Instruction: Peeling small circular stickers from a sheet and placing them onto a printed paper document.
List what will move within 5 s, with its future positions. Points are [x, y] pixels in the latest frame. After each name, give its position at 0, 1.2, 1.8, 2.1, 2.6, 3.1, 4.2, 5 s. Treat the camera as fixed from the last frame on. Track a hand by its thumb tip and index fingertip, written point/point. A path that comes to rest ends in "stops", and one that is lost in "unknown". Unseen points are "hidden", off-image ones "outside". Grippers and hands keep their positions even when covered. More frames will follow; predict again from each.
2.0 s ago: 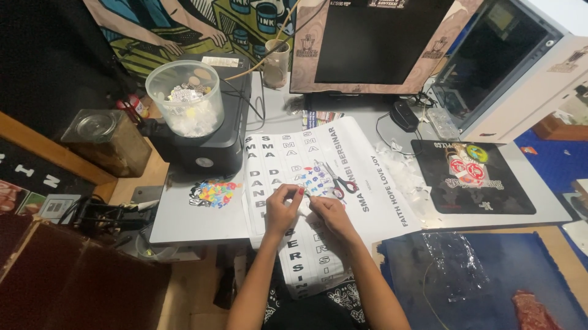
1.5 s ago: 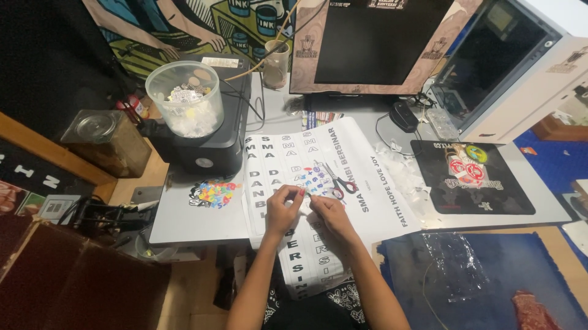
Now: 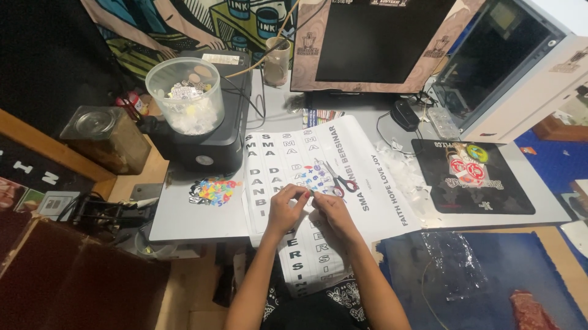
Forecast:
black thread snips: hidden hidden hidden hidden [325, 193] [324, 192] [307, 195] [307, 197]
right hand: [314, 192]/[319, 212] [314, 192]/[318, 211] [314, 192]/[317, 210] [312, 193]/[314, 212] [304, 196]/[306, 203] [306, 192]/[304, 202] [310, 193]/[306, 201] [301, 198]/[299, 207]

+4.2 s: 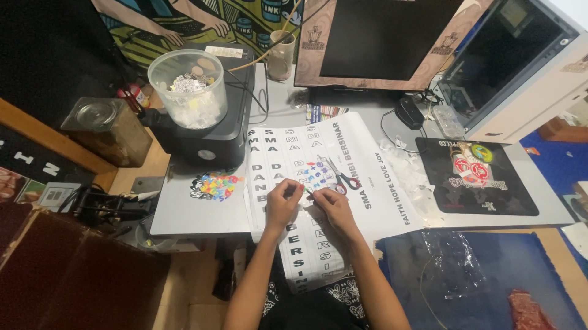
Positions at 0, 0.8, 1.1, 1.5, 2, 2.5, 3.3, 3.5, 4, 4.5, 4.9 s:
black thread snips: [310, 192] [309, 194] [309, 193] [309, 194] [309, 194] [309, 194] [311, 191] [312, 190] [311, 190] [312, 190] [328, 188]
right hand: [312, 190]/[308, 199] [304, 196]/[301, 205] [311, 192]/[307, 200] [310, 192]/[306, 199] [306, 195]/[303, 205] [305, 195]/[302, 206] [315, 189]/[310, 197] [315, 189]/[310, 198] [311, 193]/[305, 200] [310, 190]/[305, 199] [316, 188]/[315, 187]

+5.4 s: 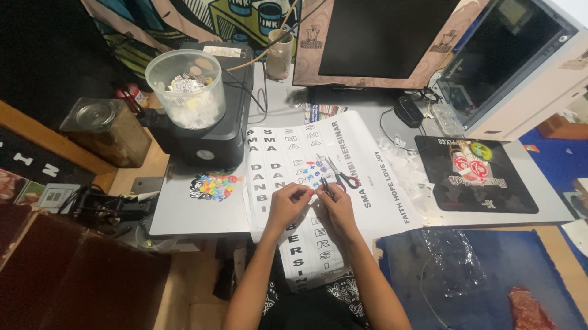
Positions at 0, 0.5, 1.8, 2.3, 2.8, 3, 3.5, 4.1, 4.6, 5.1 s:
small cut-out sticker piece: [313, 191] [314, 192] [291, 179] [236, 182] hidden hidden hidden hidden hidden hidden
black thread snips: [327, 188] [328, 188] [326, 192] [324, 190] [325, 192] [328, 188] [347, 192] [350, 196] stops
left hand: [314, 192]/[313, 191] [314, 191]/[314, 192] [291, 177]/[292, 177] [233, 183]/[229, 186] [217, 190]/[218, 190] [236, 188]/[235, 188] [321, 197]/[321, 186] [324, 191]/[308, 166] [321, 186]/[295, 167] [323, 176]/[316, 171]
right hand: [316, 190]/[315, 192] [317, 190]/[317, 192] [318, 190]/[317, 192] [318, 192]/[316, 194] [318, 192]/[317, 196] [323, 190]/[319, 197] [356, 180]/[342, 189] [362, 181]/[348, 186] stops

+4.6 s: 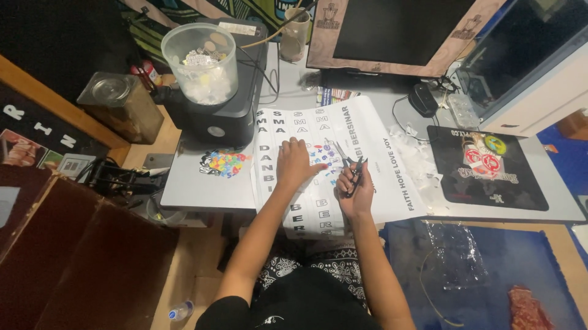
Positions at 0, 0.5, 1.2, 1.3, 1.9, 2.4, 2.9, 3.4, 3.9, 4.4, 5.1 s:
black thread snips: [356, 176] [356, 176] [359, 168] [351, 170] [348, 168] [347, 174] [332, 185] [325, 190] [327, 186] stops
clear sheet of colourful stickers: [324, 158] [333, 157] [311, 143] [308, 148] [314, 152] [300, 139] [301, 146] [308, 148] [313, 152] stops
left hand: [326, 166]/[303, 146] [330, 157]/[323, 151] [298, 135]/[283, 120] [298, 137]/[280, 119] [318, 170]/[317, 147] [306, 158]/[299, 143] [301, 159]/[303, 141] [313, 164]/[310, 145] [318, 169]/[318, 149] [320, 171]/[319, 149] [317, 164]/[319, 154]
right hand: [366, 163]/[353, 168] [368, 162]/[352, 168] [357, 165]/[347, 170] [335, 167]/[339, 167] [331, 170]/[334, 169] [345, 167]/[335, 163] [339, 176]/[315, 190] [329, 185]/[313, 198] [332, 183]/[322, 200] [334, 184]/[327, 200] [333, 184]/[327, 199]

